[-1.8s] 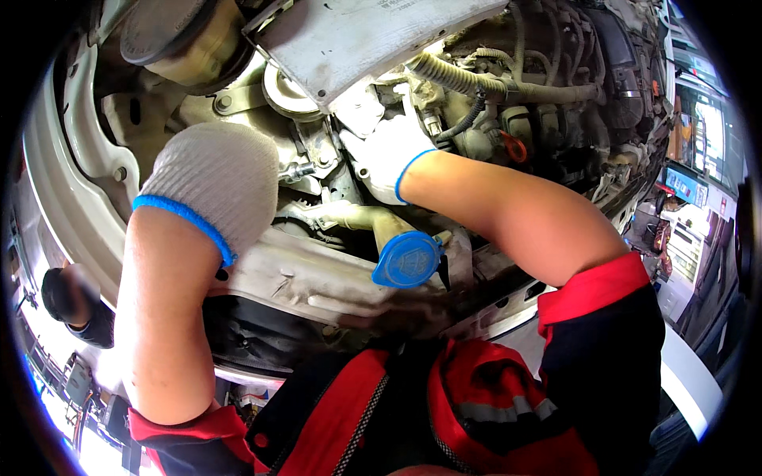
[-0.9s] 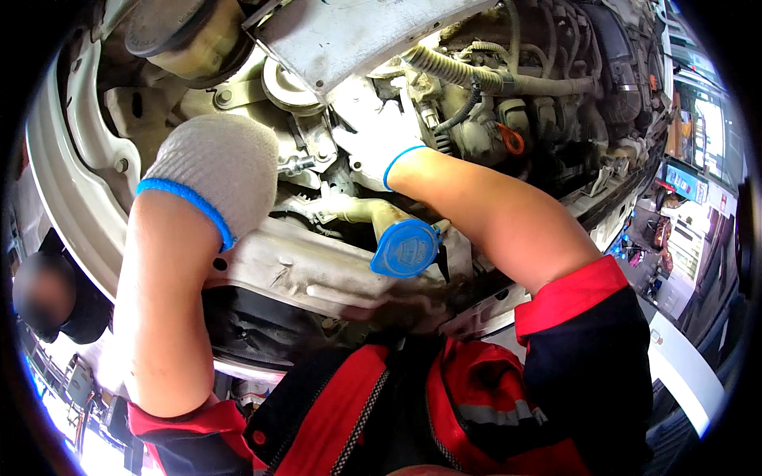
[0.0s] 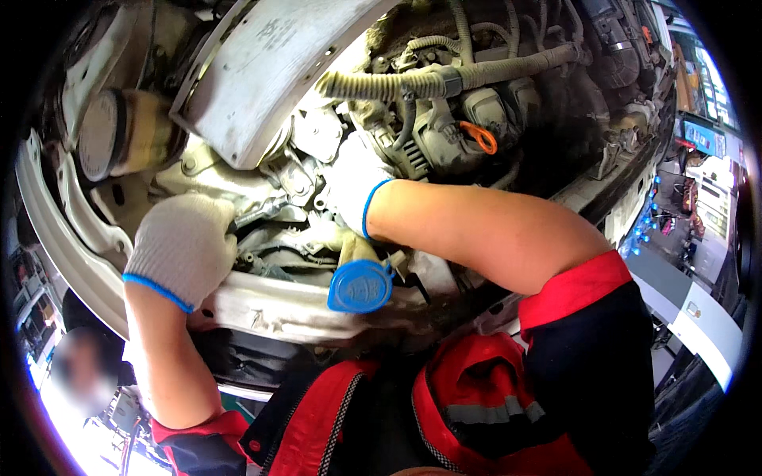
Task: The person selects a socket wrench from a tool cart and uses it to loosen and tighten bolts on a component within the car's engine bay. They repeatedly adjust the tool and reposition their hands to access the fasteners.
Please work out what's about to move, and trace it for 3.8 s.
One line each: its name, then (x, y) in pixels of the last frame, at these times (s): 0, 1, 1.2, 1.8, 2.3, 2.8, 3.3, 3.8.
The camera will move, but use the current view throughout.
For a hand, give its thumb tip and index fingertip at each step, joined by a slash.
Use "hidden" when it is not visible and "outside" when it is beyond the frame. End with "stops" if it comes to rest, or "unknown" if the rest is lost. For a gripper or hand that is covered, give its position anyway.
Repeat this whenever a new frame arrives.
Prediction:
ratchet wrench with black grip: (244, 219) (228, 231) (222, 234) (230, 232) (229, 234) (238, 225) hidden hidden
slim silver socket extension bar: (324, 196) (311, 213) (305, 217) (310, 205) (304, 223) (324, 211) hidden hidden
left hand: (215, 247)/(208, 232) (215, 249)/(207, 237) (212, 249)/(206, 239) (212, 263)/(204, 243) (211, 263)/(205, 241) (227, 238)/(220, 231) (231, 233)/(234, 228) (246, 221)/(251, 210)
right hand: (332, 192)/(336, 178) (311, 196)/(305, 172) (302, 197)/(299, 173) (351, 254)/(341, 249) (296, 239)/(319, 219) (328, 235)/(332, 223) (294, 187)/(292, 183) (275, 184)/(272, 182)

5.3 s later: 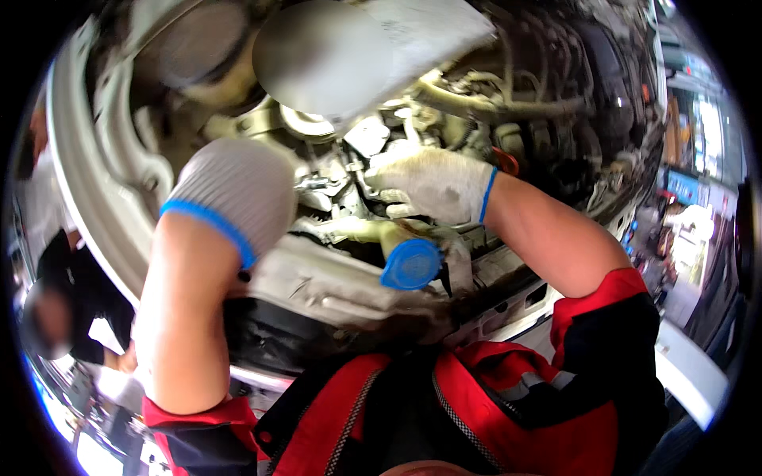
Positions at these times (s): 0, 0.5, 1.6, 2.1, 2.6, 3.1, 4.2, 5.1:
ratchet wrench with black grip: (299, 184) (299, 193) (297, 190) (316, 184) (300, 192) (297, 186) (283, 181) (294, 182)
slim silver socket extension bar: hidden (357, 195) (361, 190) (377, 185) (357, 199) (361, 189) (354, 174) (362, 185)
left hand: (263, 195)/(255, 199) (282, 207)/(279, 193) (277, 209)/(270, 195) (298, 195)/(292, 186) (279, 214)/(272, 200) (275, 197)/(268, 184) (253, 200)/(241, 188) (252, 209)/(246, 192)
right hand: (401, 199)/(377, 184) (336, 239)/(334, 216) (344, 228)/(345, 220) (349, 224)/(369, 203) (352, 242)/(353, 239) (345, 231)/(351, 224) (395, 239)/(394, 233) (342, 164)/(341, 175)

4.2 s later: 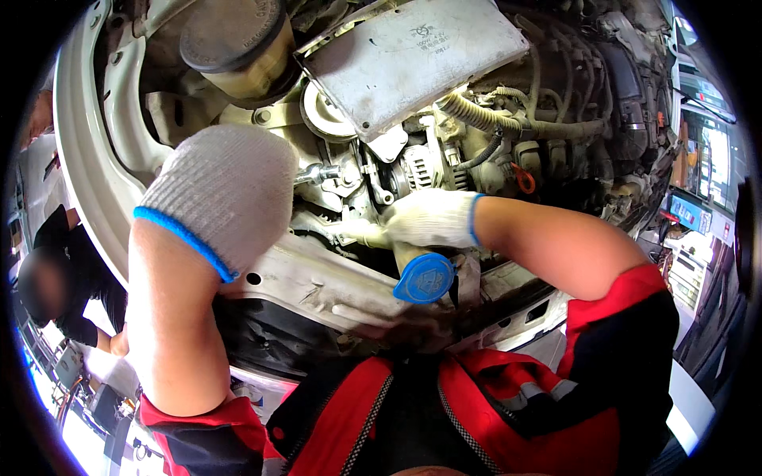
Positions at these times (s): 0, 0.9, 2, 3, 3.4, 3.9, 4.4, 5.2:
ratchet wrench with black grip: (298, 177) (310, 179) (311, 190) hidden hidden (530, 230) (511, 228) (493, 249)
slim silver socket extension bar: (374, 177) (380, 189) hidden hidden hidden hidden hidden (362, 188)
left hand: (264, 195)/(252, 180) (263, 205)/(257, 186) (288, 201)/(277, 183) (308, 196)/(307, 193) (303, 196)/(301, 196) (542, 239)/(528, 214) (343, 190)/(349, 182) (360, 191)/(348, 177)
right hand: (404, 245)/(403, 237) (358, 163)/(356, 174) (385, 215)/(381, 206) (368, 201)/(369, 179) (398, 226)/(390, 228) (492, 219)/(496, 211) (507, 220)/(514, 213) (492, 239)/(499, 230)

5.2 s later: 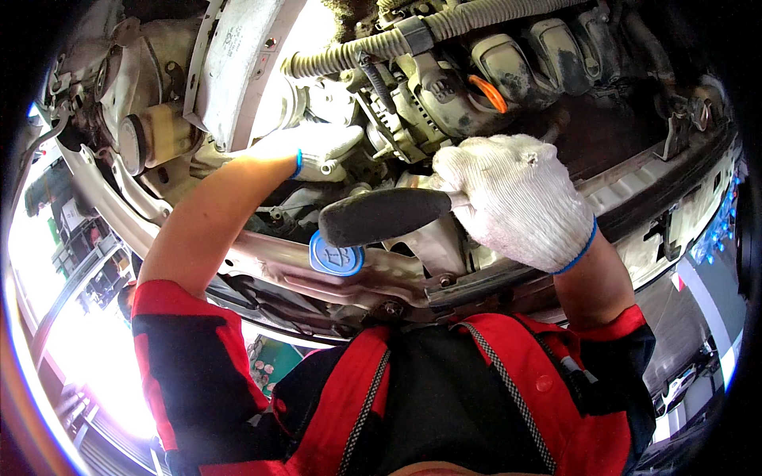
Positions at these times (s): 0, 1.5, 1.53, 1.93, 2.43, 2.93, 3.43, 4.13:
ratchet wrench with black grip: (451, 201) (434, 232) (437, 228) (470, 224) (473, 234) (472, 240) stops
left hand: (351, 158)/(345, 146) (337, 178)/(356, 144) (336, 176)/(356, 142) (308, 189)/(311, 176) (340, 159)/(334, 146) (335, 165)/(329, 147) (329, 169)/(347, 141) (341, 175)/(317, 180)
right hand: (446, 187)/(459, 173) (448, 209)/(460, 196) (453, 205)/(463, 194) (480, 205)/(482, 189) (486, 218)/(482, 201) (484, 222)/(485, 209) stops

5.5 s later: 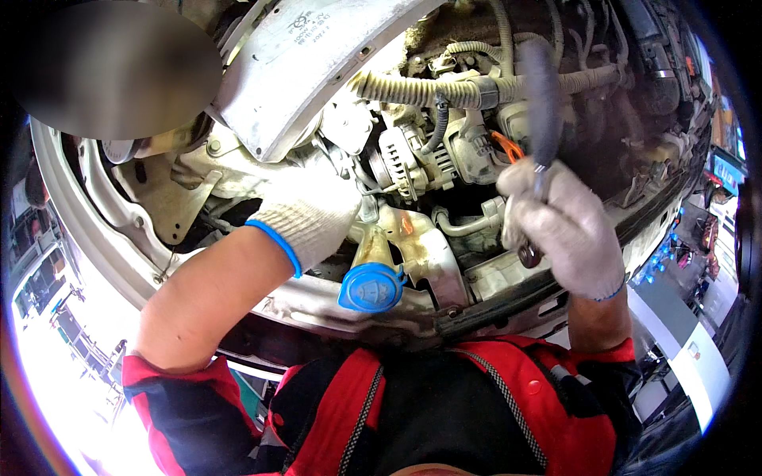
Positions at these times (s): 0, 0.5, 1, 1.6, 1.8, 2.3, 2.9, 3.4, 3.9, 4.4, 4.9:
ratchet wrench with black grip: (541, 173) (417, 194) (374, 171) (366, 172) (364, 170) (364, 170) (376, 173) (365, 167) hidden hidden hidden
left hand: (332, 208)/(334, 202) (327, 218)/(333, 213) (336, 218)/(339, 213) (327, 237)/(330, 229) (325, 237)/(332, 229) (325, 246)/(327, 237) (329, 231)/(334, 218) (334, 251)/(335, 244) (369, 279)/(361, 248) (367, 271)/(354, 234) (361, 262)/(354, 229)
right hand: (519, 208)/(507, 195) (442, 239)/(440, 211) (396, 214)/(402, 209) (386, 235)/(389, 222) (393, 236)/(393, 223) (375, 268)/(380, 209) (394, 219)/(402, 209) (386, 232)/(381, 214) (356, 200)/(361, 194) (335, 184)/(340, 178) (353, 194)/(356, 189)

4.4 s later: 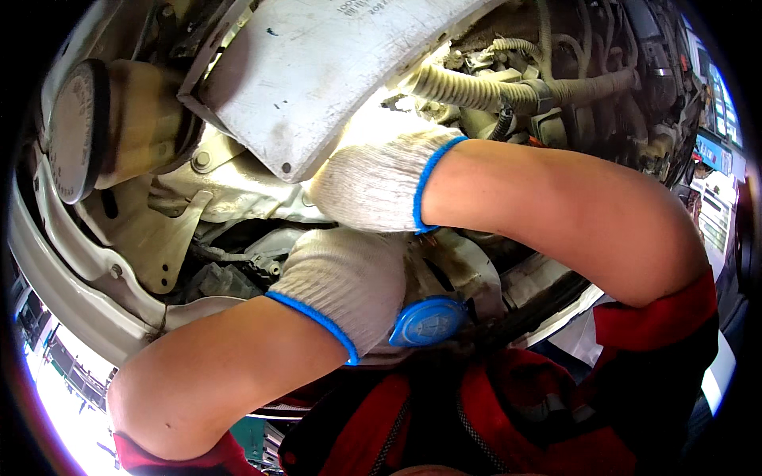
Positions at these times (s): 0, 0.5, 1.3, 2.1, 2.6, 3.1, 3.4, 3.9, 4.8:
left hand: (395, 295)/(372, 254) (389, 286)/(374, 250) (383, 292)/(364, 277) (374, 299)/(353, 285) (370, 306)/(352, 277) (390, 305)/(374, 273) (380, 296)/(367, 266) (378, 296)/(367, 267) (391, 304)/(365, 286)
right hand: (350, 200)/(350, 192) (372, 211)/(371, 203) (385, 235)/(390, 223) (357, 229)/(362, 222) (410, 219)/(405, 204) (368, 229)/(365, 222) (323, 218)/(338, 215) (348, 220)/(352, 210) (385, 223)/(389, 204)

